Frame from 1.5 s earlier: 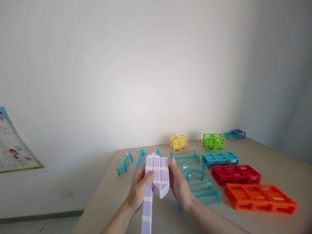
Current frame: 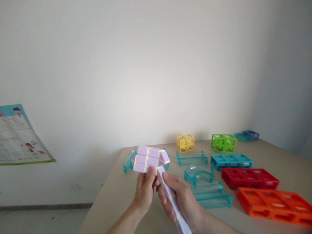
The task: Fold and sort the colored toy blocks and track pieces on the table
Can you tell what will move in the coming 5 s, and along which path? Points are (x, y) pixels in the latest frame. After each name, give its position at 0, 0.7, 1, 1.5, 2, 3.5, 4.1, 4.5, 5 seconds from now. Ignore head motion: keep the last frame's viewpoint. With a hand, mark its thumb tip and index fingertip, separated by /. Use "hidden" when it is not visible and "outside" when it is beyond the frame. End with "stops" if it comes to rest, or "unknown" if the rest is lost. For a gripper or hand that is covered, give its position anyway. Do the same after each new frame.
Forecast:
purple and white snake puzzle: (156, 166) (156, 168) (161, 167) (159, 165) (159, 167) (154, 177) (152, 185) (150, 185) (157, 173)
left hand: (153, 167)/(157, 180) (153, 169)/(154, 166) (156, 170)/(153, 169) (152, 167)/(151, 167) unknown
right hand: (164, 171)/(155, 185) (165, 168)/(158, 177) (168, 166)/(162, 173) (167, 168)/(163, 177) (170, 174)/(167, 185) (159, 179)/(152, 197) (153, 207)/(154, 220) (160, 203)/(152, 217) (164, 177)/(156, 193)

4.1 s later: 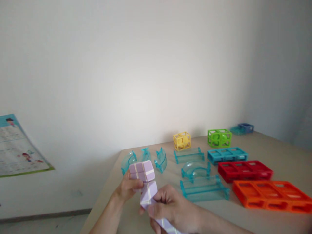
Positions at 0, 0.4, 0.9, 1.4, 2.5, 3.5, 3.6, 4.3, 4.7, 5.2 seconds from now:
purple and white snake puzzle: (148, 185) (145, 185) (152, 173) (153, 174) (153, 171) (155, 179) (157, 180) (151, 172) (149, 181) (144, 190)
left hand: (144, 181)/(146, 176) (140, 178)/(144, 174) (148, 167)/(149, 168) (149, 167)/(157, 175) (150, 175)/(151, 160) (152, 179)/(157, 168) (149, 176)/(157, 171) (154, 173)/(155, 165) (143, 167)/(147, 160) (143, 178)/(153, 180)
right hand: (148, 207)/(150, 220) (154, 203)/(147, 217) (158, 176)/(152, 193) (162, 176)/(150, 194) (155, 172)/(155, 187) (158, 172)/(155, 189) (158, 172)/(157, 188) (158, 174)/(162, 189) (160, 172)/(160, 189) (155, 178)/(159, 195)

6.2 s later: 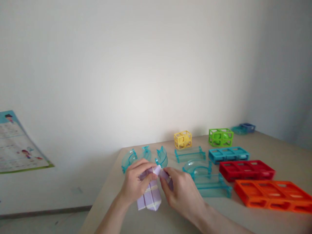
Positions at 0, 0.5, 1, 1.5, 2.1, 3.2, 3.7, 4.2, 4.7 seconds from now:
purple and white snake puzzle: (151, 192) (152, 175) (152, 176) (154, 180) (150, 166) (139, 176) (136, 180) (138, 184) (153, 164)
left hand: (156, 175)/(158, 168) (158, 187)/(144, 159) (159, 190)/(134, 157) (156, 178)/(152, 170) (144, 159)/(148, 157) (129, 165)/(148, 159) (122, 172)/(141, 164) (128, 173)/(148, 167) (148, 163)/(154, 158)
right hand: (162, 176)/(163, 180) (163, 177)/(161, 178) (162, 178)/(160, 178) (167, 177)/(161, 168) (160, 175)/(160, 167) (154, 193)/(153, 189) (157, 190)/(153, 195) (158, 190)/(153, 209) (158, 178)/(157, 187)

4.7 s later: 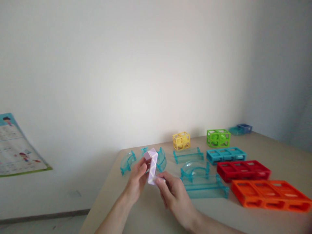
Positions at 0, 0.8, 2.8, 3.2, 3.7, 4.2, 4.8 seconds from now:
purple and white snake puzzle: (152, 165) (152, 167) (158, 176) (155, 166) (157, 163) (156, 173) (155, 176)
left hand: (147, 165)/(153, 159) (154, 175)/(155, 162) (157, 194)/(160, 165) (152, 174)/(155, 157) (146, 162)/(147, 153) (141, 161)/(146, 158) (151, 172)/(152, 166)
right hand: (156, 179)/(156, 188) (154, 184)/(159, 196) unknown

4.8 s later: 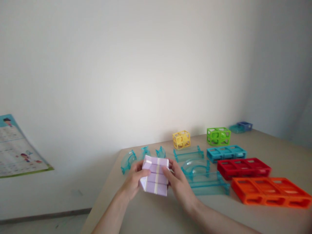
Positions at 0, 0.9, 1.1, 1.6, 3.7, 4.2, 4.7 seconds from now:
purple and white snake puzzle: (155, 175) (162, 195) (160, 203) (163, 204) stops
teal curved track piece: (128, 161) (128, 161) (128, 161) (128, 161) hidden (139, 158) (140, 159)
teal curved track piece: (161, 153) (161, 153) (161, 153) (161, 153) (145, 165) (145, 164) (147, 164)
left hand: (151, 171)/(152, 165) (163, 187)/(158, 200) (162, 189)/(153, 206) (146, 164)/(142, 177) unknown
right hand: (162, 166)/(163, 161) (168, 184)/(157, 173) (165, 189)/(153, 184) (161, 180)/(153, 178) (131, 149)/(145, 146) unknown

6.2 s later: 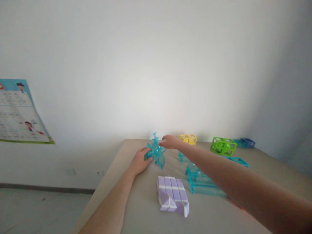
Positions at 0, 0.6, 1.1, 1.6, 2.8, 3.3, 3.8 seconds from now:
teal arched track piece: (194, 171) (194, 172) (180, 152) (154, 147) hidden hidden hidden
teal straight track piece: (207, 186) (205, 185) (179, 152) (147, 148) (144, 148) (140, 147) (136, 148)
left hand: (151, 158)/(152, 149) (153, 156)/(153, 150) (154, 150)/(150, 139) (151, 148)/(149, 142) (140, 145)/(140, 144) (149, 149)/(146, 145) (139, 147)/(136, 145)
right hand: (162, 144)/(164, 143) (211, 194)/(191, 164) (179, 153)/(174, 147) (146, 142)/(148, 145) unknown

